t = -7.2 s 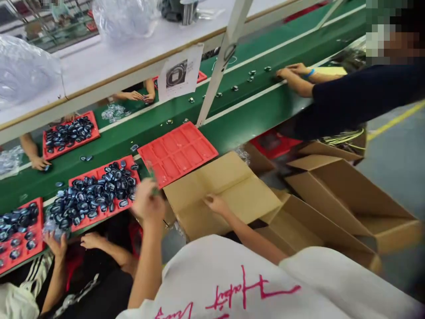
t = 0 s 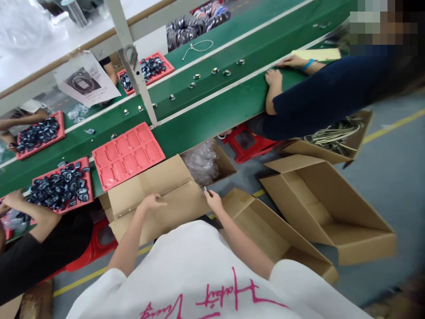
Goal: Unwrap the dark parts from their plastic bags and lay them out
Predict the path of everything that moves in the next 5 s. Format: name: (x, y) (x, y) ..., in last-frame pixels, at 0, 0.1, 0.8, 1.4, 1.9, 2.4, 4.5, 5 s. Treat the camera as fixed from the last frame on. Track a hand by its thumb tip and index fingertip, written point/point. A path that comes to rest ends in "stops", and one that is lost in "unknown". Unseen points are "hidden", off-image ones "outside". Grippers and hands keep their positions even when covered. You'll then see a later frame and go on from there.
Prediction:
cardboard box of bagged dark parts: (159, 200) (159, 200) (156, 201) (155, 204) (162, 212) (160, 211) hidden hidden
small box cutter: (207, 191) (205, 191) (197, 190) (196, 190) (208, 183) (199, 196) hidden outside
right hand: (202, 190)/(204, 194) (200, 189)/(202, 192) (192, 189)/(193, 191) (191, 189)/(192, 189) (202, 181)/(206, 190) (193, 198)/(196, 202) unknown

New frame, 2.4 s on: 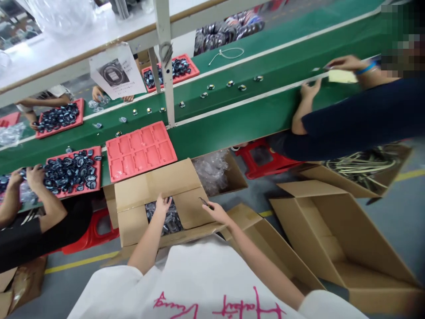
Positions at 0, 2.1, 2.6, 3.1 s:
cardboard box of bagged dark parts: (163, 211) hidden hidden (153, 199)
small box cutter: (207, 204) hidden outside hidden

